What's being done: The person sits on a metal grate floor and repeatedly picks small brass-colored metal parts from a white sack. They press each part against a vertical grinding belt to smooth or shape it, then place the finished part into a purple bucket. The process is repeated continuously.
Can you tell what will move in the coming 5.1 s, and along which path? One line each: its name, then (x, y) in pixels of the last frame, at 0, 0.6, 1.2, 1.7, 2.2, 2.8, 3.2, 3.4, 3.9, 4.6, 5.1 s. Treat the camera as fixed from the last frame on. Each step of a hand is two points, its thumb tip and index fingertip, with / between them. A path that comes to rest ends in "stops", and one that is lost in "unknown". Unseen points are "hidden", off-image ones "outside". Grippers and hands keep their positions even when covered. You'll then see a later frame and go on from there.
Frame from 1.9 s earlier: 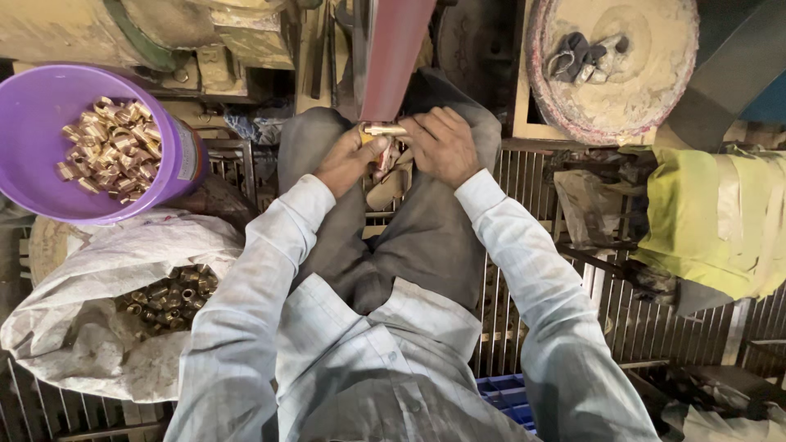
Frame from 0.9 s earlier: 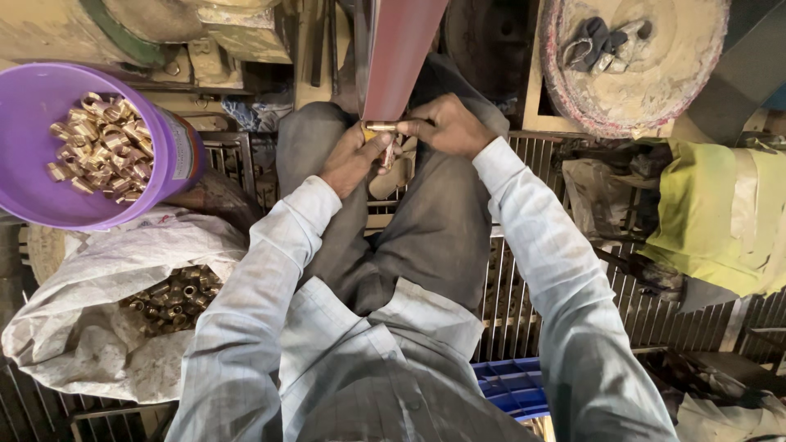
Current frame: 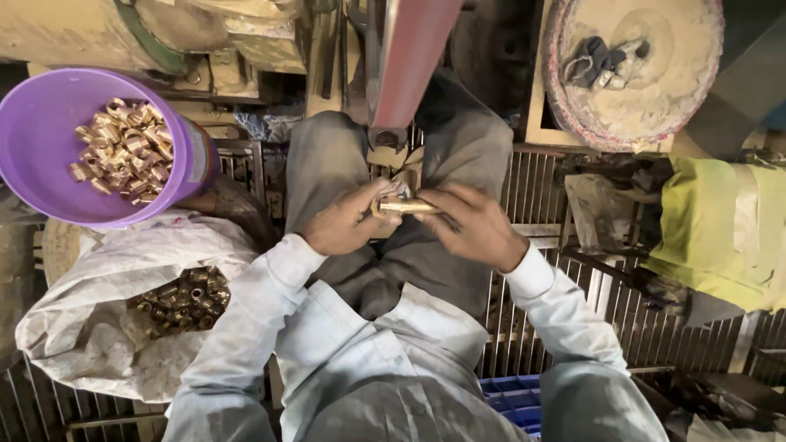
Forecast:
brass holder rod: (420, 206) (407, 135) (384, 185) (343, 228) (360, 225) (363, 207) (362, 206) (362, 206) (356, 223) (388, 240) (396, 267)
small brass fitting: (391, 205) (383, 135) (359, 181) hidden hidden hidden hidden hidden hidden hidden hidden
small brass fitting: hidden hidden hidden hidden hidden hidden hidden hidden (237, 273) (347, 283) (368, 283)
left hand: (392, 220)/(390, 183) (394, 145)/(410, 139) (370, 185)/(377, 175) (141, 153)/(128, 144) (194, 245)/(193, 255) (208, 261)/(207, 255) (211, 267)/(211, 254) (212, 267)/(212, 255) (231, 273)/(232, 254) (338, 277)/(342, 277) (355, 277)/(363, 273)
right hand: (425, 221)/(424, 193) (421, 141)/(415, 122) (397, 182)/(401, 200) (354, 236)/(363, 242) (376, 235)/(370, 248) (368, 220)/(365, 223) (366, 216)/(364, 218) (366, 216)/(363, 217) (361, 235)/(362, 221) (369, 262)/(365, 242) (372, 287)/(372, 263)

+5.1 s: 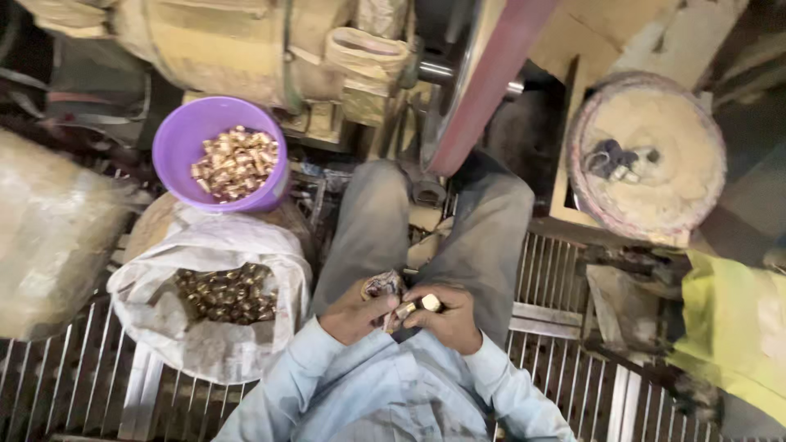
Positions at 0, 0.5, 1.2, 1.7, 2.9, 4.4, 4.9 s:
brass holder rod: (430, 303) (428, 297) (415, 289) (419, 284) (457, 290) (456, 194) (459, 195)
small brass fitting: (404, 309) (396, 287) (399, 280) (409, 280) (428, 278) (435, 190) (435, 190)
left hand: (395, 300)/(401, 301) (383, 288)/(396, 277) (398, 288)/(402, 271) (408, 269)/(407, 270) (424, 290)/(432, 265) (443, 196)/(453, 199) (443, 196)/(448, 202)
right hand: (405, 318)/(410, 296) (419, 305)/(425, 283) (416, 301)/(424, 280) (421, 293)/(422, 282) (449, 300)/(447, 291) (456, 198)/(453, 188) (452, 199)/(454, 192)

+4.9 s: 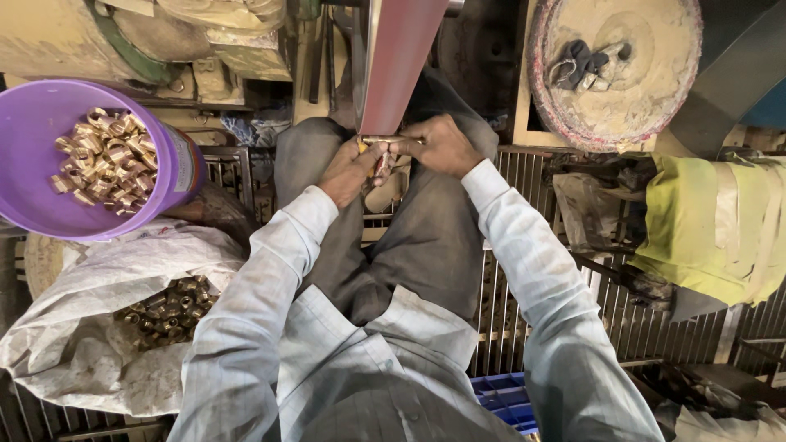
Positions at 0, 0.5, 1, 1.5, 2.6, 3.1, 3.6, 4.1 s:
brass holder rod: (403, 140) (410, 175) (393, 150) (393, 137) (397, 144) (402, 137) (399, 135) (390, 135)
small brass fitting: (375, 139) (378, 174) (371, 148) (371, 137) (372, 142) (374, 135) stops
left hand: (385, 144)/(393, 150) (389, 182)/(393, 160) (384, 158)/(393, 152) (386, 143)/(398, 143) stops
right hand: (396, 147)/(397, 137) (405, 185)/(403, 167) (406, 157)/(401, 143) (402, 145)/(397, 127) (397, 154)/(397, 138) (398, 144)/(391, 131) (395, 144)/(393, 131) (398, 141)/(394, 125)

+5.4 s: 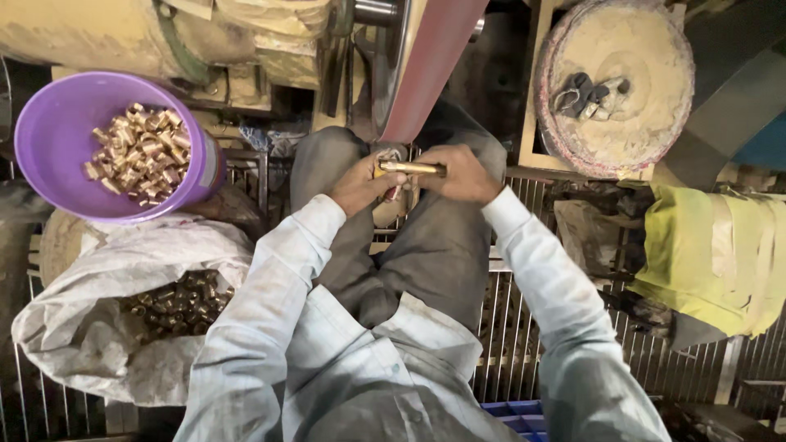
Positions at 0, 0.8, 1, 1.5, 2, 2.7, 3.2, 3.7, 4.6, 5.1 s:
brass holder rod: (420, 168) (406, 153) (408, 154) (417, 171) (343, 266) (329, 267) (343, 269) (338, 282) (313, 300) (365, 297)
small brass fitting: (391, 166) (384, 152) (385, 152) (386, 165) (331, 261) hidden hidden hidden hidden hidden
small brass fitting: hidden hidden hidden hidden hidden hidden hidden hidden (278, 297) (329, 287)
left hand: (404, 177)/(405, 172) (400, 159)/(413, 157) (402, 159)/(412, 160) (398, 177)/(402, 179) (326, 246)/(339, 252) (40, 166)/(33, 174) (194, 287)/(178, 282) (225, 288)/(215, 279) (267, 302)/(271, 288) (322, 291)/(324, 278)
right hand: (414, 182)/(411, 165) (413, 161)/(410, 148) (412, 158)/(407, 148) (411, 154)/(416, 184) (358, 269)/(355, 292) (339, 279)/(348, 282) (350, 284)/(342, 285) (346, 295)/(340, 292) (331, 313)/(322, 288) (354, 310)/(352, 293)

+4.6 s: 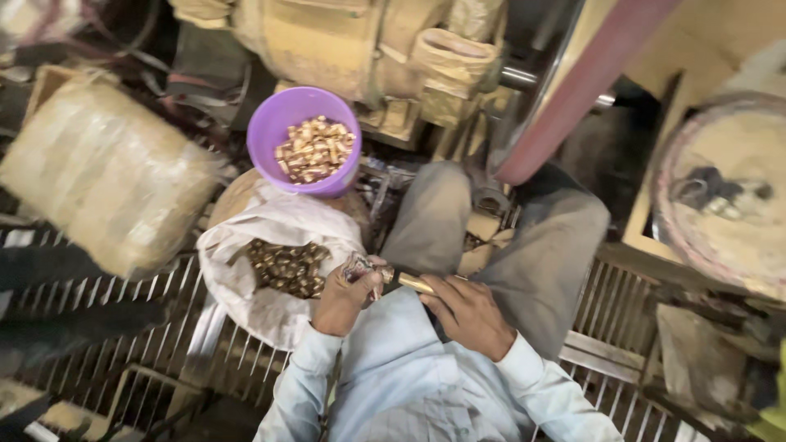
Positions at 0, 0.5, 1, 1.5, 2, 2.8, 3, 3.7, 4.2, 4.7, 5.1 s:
brass holder rod: (416, 284) (457, 301) (459, 290) (479, 305) (494, 287) (524, 228) (527, 214) (534, 202) (535, 204) (530, 203) (527, 202)
small brass fitting: (386, 276) (429, 282) (443, 279) (463, 294) (475, 272) (499, 221) (504, 207) (507, 195) stops
left hand: (377, 276)/(383, 268) (422, 283)/(427, 273) (437, 265)/(443, 260) (462, 270)/(459, 279) (460, 254)/(469, 271) (499, 229)/(507, 223) (507, 216)/(513, 224) (511, 202)/(517, 207) stops
right hand: (427, 299)/(426, 276) (445, 307)/(445, 295) (463, 306)/(470, 285) (466, 308)/(467, 289) (496, 298)/(483, 295) (523, 236)/(531, 223) (526, 220)/(532, 208) (527, 206)/(532, 196) (529, 205)/(528, 197) (530, 210)/(536, 197) (530, 205)/(526, 202)

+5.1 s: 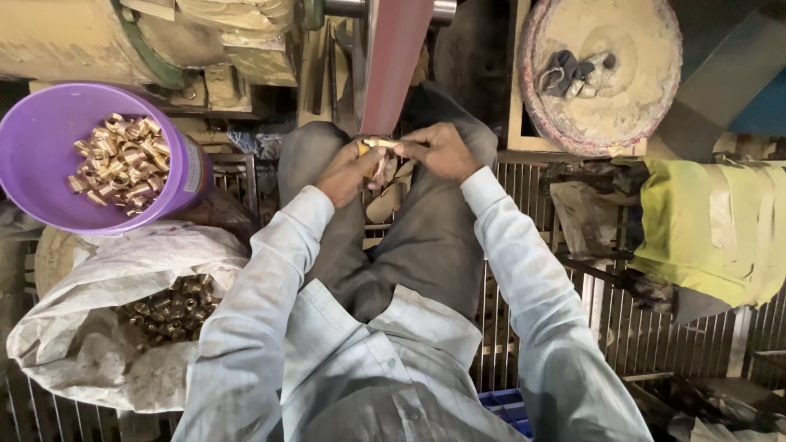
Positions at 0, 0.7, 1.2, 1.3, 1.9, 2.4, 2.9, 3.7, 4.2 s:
brass holder rod: (395, 144) (400, 148) (400, 142) (401, 142) (397, 142) (403, 174) (396, 143) (395, 144) (405, 147)
small brass fitting: (373, 142) (375, 146) (376, 141) (376, 141) (377, 140) (376, 172) (374, 142) stops
left hand: (383, 150)/(392, 151) (387, 156)/(393, 155) (388, 148)/(397, 150) (388, 148)/(394, 149) (386, 147)/(394, 148) (386, 183)/(387, 167) (386, 149)/(395, 148) stops
right hand: (399, 148)/(395, 143) (404, 155)/(405, 138) (404, 148)/(403, 136) (402, 147)/(403, 138) (400, 140)/(407, 151) (410, 182)/(408, 163) (406, 152)/(402, 134) (404, 140)/(411, 148) (401, 132)/(410, 159)

